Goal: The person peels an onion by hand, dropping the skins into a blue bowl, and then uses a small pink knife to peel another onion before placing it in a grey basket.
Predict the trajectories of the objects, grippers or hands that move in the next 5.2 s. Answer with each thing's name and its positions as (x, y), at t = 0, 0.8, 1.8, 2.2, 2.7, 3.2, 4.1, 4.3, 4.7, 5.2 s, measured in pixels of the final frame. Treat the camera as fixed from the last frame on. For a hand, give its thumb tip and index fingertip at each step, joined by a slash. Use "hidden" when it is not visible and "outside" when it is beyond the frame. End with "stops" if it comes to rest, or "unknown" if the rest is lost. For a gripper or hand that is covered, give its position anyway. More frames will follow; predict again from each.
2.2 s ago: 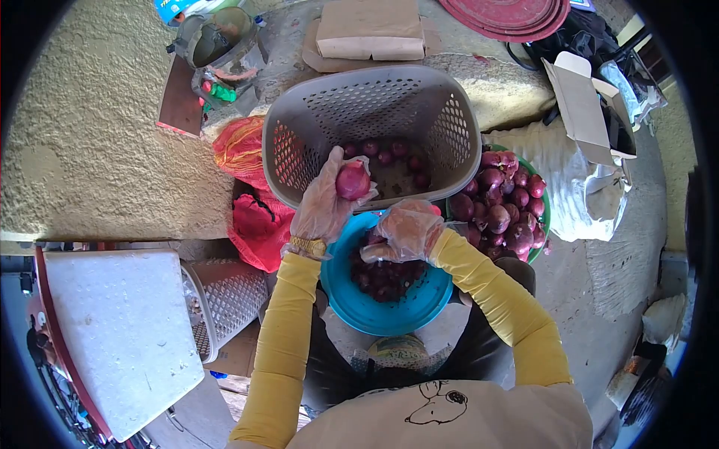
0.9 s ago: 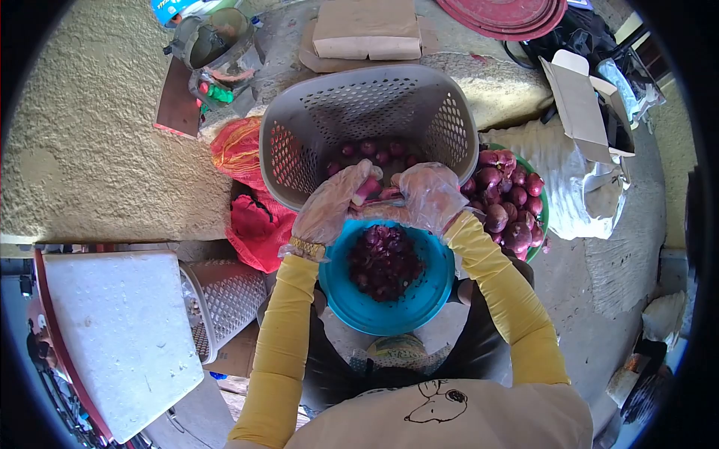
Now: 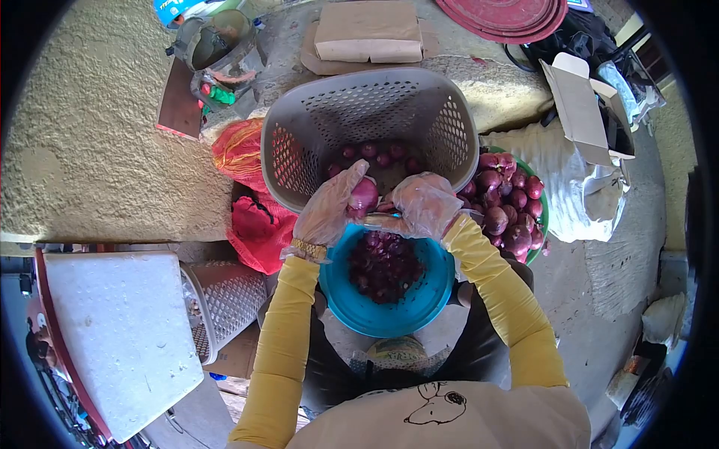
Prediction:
small pink knife: (385, 207) (372, 249) (377, 234) (387, 191) (387, 189) (385, 199) (389, 190) stops
left hand: (361, 200)/(366, 168) (350, 164)/(372, 173) (342, 162)/(366, 169) (361, 194)/(371, 169) (359, 203)/(372, 166) (352, 204)/(371, 166) (360, 198)/(369, 162) (359, 196)/(364, 161) (362, 205)/(367, 158) (356, 207)/(365, 158)
right hand: (375, 225)/(400, 206) (367, 276)/(392, 247) (371, 272)/(391, 233) (365, 226)/(399, 194) (367, 219)/(400, 191) (371, 219)/(397, 199) (368, 219)/(404, 188) (370, 220)/(402, 192) (369, 216)/(401, 191) (374, 212)/(400, 193)

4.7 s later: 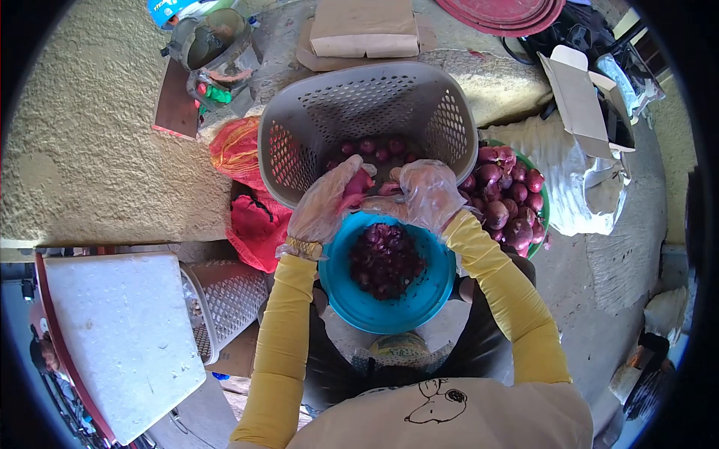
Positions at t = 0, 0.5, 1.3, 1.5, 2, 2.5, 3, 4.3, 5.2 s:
small pink knife: (388, 187) (388, 189) (378, 217) (377, 224) (377, 232) (389, 180) (385, 186) (373, 235) (371, 215)
left hand: (361, 200)/(364, 154) (355, 203)/(363, 154) (334, 152)/(362, 164) (333, 152)/(357, 165) (329, 153)/(349, 156) (344, 160)/(356, 161) (358, 185)/(367, 163) (325, 149)/(351, 157) (335, 153)/(364, 164)
right hand: (368, 212)/(400, 186) (373, 208)/(399, 188) (367, 241)/(398, 214) (369, 247)/(399, 220) (375, 272)/(387, 233) (362, 226)/(389, 184) (374, 215)/(386, 184) (361, 259)/(390, 239) (361, 247)/(383, 206)

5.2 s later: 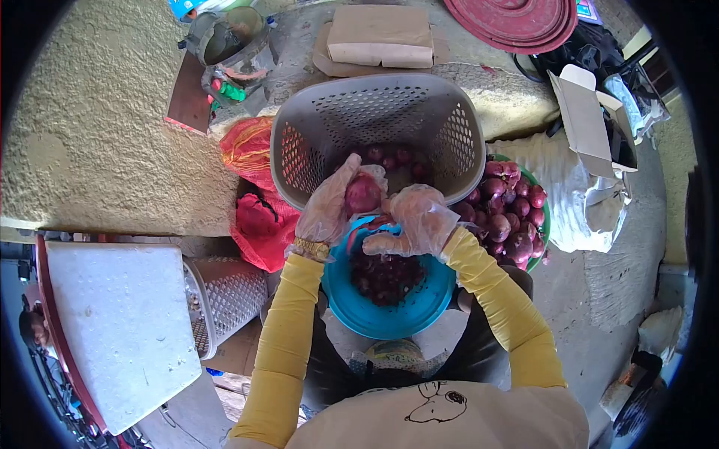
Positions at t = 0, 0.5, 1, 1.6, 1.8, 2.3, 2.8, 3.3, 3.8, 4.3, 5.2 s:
red onion: (362, 194) (352, 188) (355, 188) (362, 195) (363, 196) (363, 196) (364, 189) (364, 183) (373, 188) (380, 196) (384, 188)
small pink knife: (380, 221) (366, 235) (378, 217) (392, 194) (392, 190) (390, 203) (382, 224) (392, 199) (403, 190) (403, 201) (404, 195)
left hand: (350, 159)/(377, 171) (335, 153)/(364, 160) (337, 155)/(364, 166) (348, 158)/(376, 174) (348, 158)/(375, 174) (352, 164)/(372, 181) (356, 166)/(373, 175) (347, 155)/(374, 158) (362, 160)/(384, 168) (384, 210)/(370, 160) (391, 201)/(374, 176)
right hand: (368, 252)/(392, 214) (365, 242)/(375, 230) (372, 279)/(391, 245) (368, 229)/(391, 196) (366, 223)/(391, 195) (366, 224)/(385, 216) (368, 243)/(389, 220) (371, 234)/(400, 198) (381, 213)/(401, 187) (381, 226)/(405, 198) (380, 216)/(400, 193)

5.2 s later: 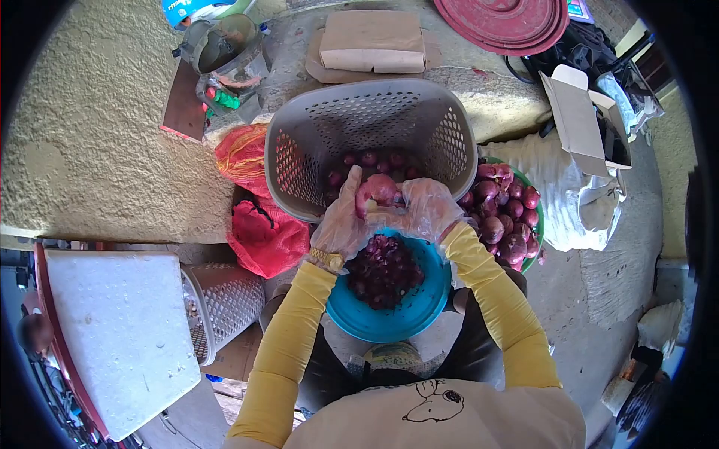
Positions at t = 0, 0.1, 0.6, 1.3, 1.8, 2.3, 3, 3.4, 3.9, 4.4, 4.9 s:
red onion: (376, 194) (376, 192) (368, 189) (367, 188) (339, 181) (344, 186) (359, 192) stops
small pink knife: (397, 200) (396, 198) (397, 196) hidden hidden (378, 220) (390, 193) stops
left hand: (384, 207)/(367, 182) (362, 175)/(373, 183) (338, 170)/(374, 169) (335, 169)/(373, 169) (313, 157)/(344, 158) (324, 162)/(351, 164) (343, 167)/(369, 170) stops
right hand: (373, 222)/(392, 199) (371, 219)/(396, 201) (372, 198)/(384, 202) (374, 194)/(385, 211) (368, 269)/(397, 249) (364, 256)/(385, 229) (370, 214)/(399, 200) (370, 214)/(400, 198) (368, 209)/(398, 203) (373, 208)/(392, 205) (370, 216)/(403, 196)

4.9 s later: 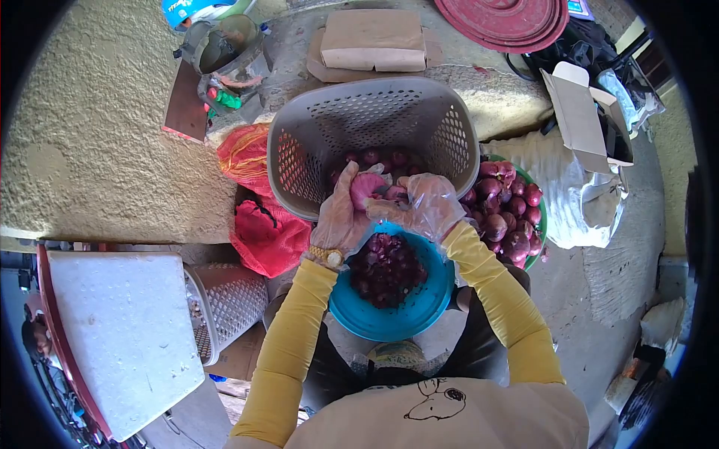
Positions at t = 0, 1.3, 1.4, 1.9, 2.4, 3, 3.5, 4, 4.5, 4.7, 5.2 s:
left hand: (347, 164)/(375, 168) (362, 175)/(378, 183) (360, 173)/(382, 185) (348, 171)/(376, 171) (369, 184)/(370, 179) (349, 169)/(377, 167) (343, 165)/(370, 164) stops
right hand: (373, 214)/(405, 194) (388, 224)/(408, 193) (388, 222)/(408, 193) (375, 217)/(404, 195) (377, 220)/(406, 199) (369, 217)/(400, 201) (375, 213)/(408, 186) stops

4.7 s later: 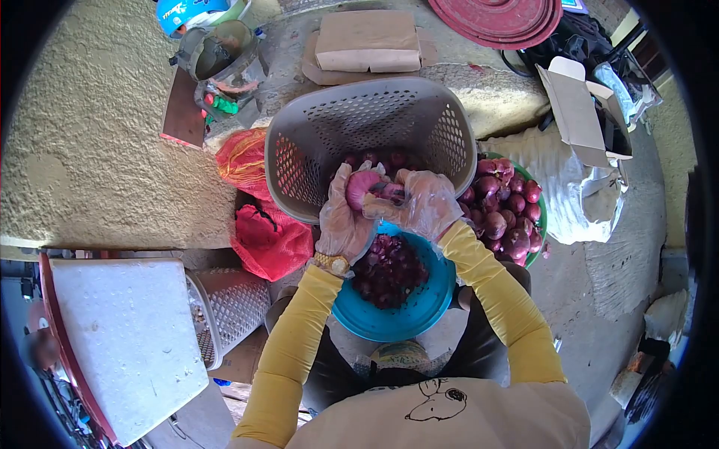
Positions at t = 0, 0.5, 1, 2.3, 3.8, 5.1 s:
right hand: (370, 212)/(401, 187) (371, 212)/(405, 188) (370, 206)/(399, 193) (370, 214)/(405, 189) (366, 212)/(396, 197) (370, 216)/(408, 200)

